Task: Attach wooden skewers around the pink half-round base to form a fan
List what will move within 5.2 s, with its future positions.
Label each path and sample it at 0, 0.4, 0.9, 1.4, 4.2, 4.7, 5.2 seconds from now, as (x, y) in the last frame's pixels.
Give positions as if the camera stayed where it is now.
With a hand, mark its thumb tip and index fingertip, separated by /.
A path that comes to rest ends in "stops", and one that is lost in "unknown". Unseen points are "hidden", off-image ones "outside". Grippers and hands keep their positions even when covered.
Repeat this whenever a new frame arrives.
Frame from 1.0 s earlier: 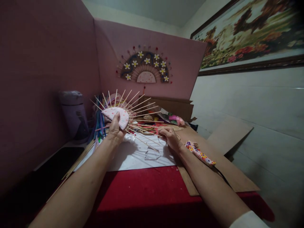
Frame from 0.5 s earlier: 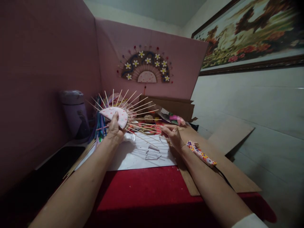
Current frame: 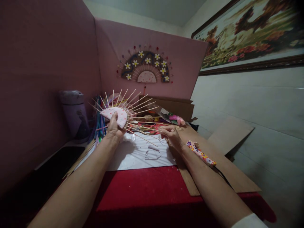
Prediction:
pink half-round fan base with wooden skewers: (115, 117) (115, 116) (115, 116) (114, 116) (137, 120) stops
left hand: (116, 111)/(122, 110) (117, 112)/(122, 110) (117, 112)/(120, 110) (115, 111)/(120, 110) (134, 115)/(144, 114) (143, 117)/(147, 118) (141, 115)/(144, 115)

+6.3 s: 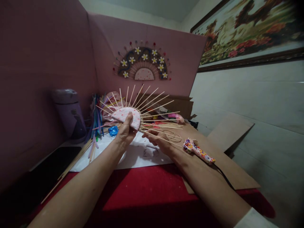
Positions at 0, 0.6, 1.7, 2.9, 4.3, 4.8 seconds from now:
pink half-round fan base with wooden skewers: (128, 117) (124, 116) (119, 116) (115, 116) (128, 117) (130, 115)
brown jute twine: (171, 136) (171, 136) (162, 134) (158, 132) (170, 143) (169, 140)
left hand: (133, 113)/(133, 113) (129, 112)/(129, 111) (125, 111)/(124, 111) (119, 110)/(120, 112) (137, 118)/(137, 119) (138, 116)/(138, 117)
right hand: (145, 133)/(144, 137) (147, 132)/(144, 132) (164, 118)/(162, 131) (152, 128)/(159, 134) (142, 147)/(139, 152) (146, 143)/(144, 146)

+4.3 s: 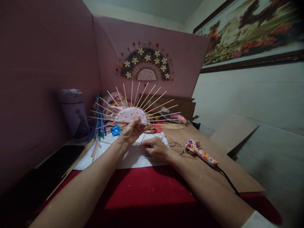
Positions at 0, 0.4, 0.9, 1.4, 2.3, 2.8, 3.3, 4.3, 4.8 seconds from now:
pink half-round fan base with wooden skewers: (131, 117) (133, 115) (132, 115) (133, 116) (134, 115) (131, 115) (129, 114) (123, 114) (119, 114)
brown jute twine: (172, 144) (172, 141) (171, 140) (171, 138) (165, 136) (163, 134) (163, 134) (156, 132) (161, 133)
left hand: (140, 118)/(139, 119) (140, 116)/(140, 118) (141, 116)/(139, 116) (141, 117)/(144, 117) (142, 117)/(144, 115) (140, 116)/(141, 114) (137, 115)/(138, 114) (133, 113)/(133, 112) (128, 113)/(129, 111)
right hand: (144, 147)/(141, 152) (149, 143)/(146, 146) (152, 137)/(151, 139) (157, 126)/(155, 130) (163, 125)/(159, 123) (161, 124)/(158, 128) (157, 127)/(154, 128) (156, 129)/(156, 136) unknown

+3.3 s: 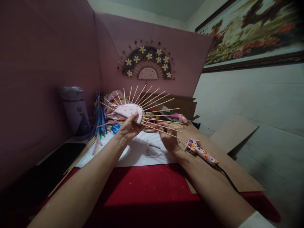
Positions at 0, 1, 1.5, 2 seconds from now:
pink half-round fan base with wooden skewers: (130, 112) (125, 112) (120, 112) (121, 112)
brown jute twine: (164, 133) (158, 130) (162, 132) (167, 133)
left hand: (139, 113)/(139, 112) (134, 111)/(134, 111) (129, 111)/(130, 110) (130, 111)/(130, 109)
right hand: (158, 125)/(156, 127) (157, 127)/(157, 135) unknown

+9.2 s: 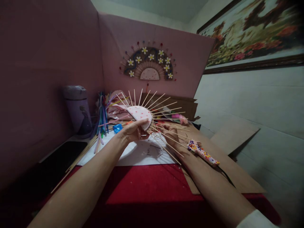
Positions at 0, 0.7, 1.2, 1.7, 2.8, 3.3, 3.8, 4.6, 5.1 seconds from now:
pink half-round fan base with wooden skewers: (142, 116) (136, 114) (128, 113) (128, 113) (149, 118) (151, 119) (149, 117) (133, 113) (131, 113)
brown jute twine: (161, 133) (165, 134) (166, 134) hidden hidden hidden (167, 132) (170, 133) (173, 133)
left hand: (149, 121)/(149, 123) (144, 118)/(144, 120) (137, 115)/(138, 117) (138, 116)/(139, 117) (152, 121)/(156, 123) (154, 124)/(159, 125) (153, 123)/(157, 123) (140, 116)/(142, 115) (138, 118)/(140, 117)
right hand: (158, 126)/(157, 129) (161, 125)/(162, 129) (167, 123)/(170, 128) unknown

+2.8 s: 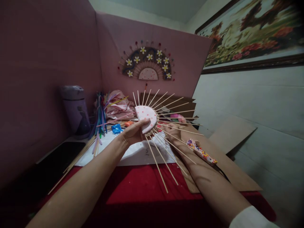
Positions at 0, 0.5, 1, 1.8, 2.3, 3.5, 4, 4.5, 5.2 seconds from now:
pink half-round fan base with wooden skewers: (147, 118) (150, 119) (147, 117) (131, 113) (129, 113) (148, 120) (147, 118) (142, 119) (144, 124)
brown jute twine: hidden hidden (165, 131) (168, 133) (171, 133) (165, 132) (164, 132) (157, 131) hidden
left hand: (150, 121)/(154, 123) (153, 124)/(157, 125) (151, 123)/(155, 123) (138, 116)/(140, 115) (136, 118)/(138, 117) (151, 123)/(155, 123) (150, 120)/(154, 119) (146, 118)/(150, 118) (145, 120)/(151, 124)

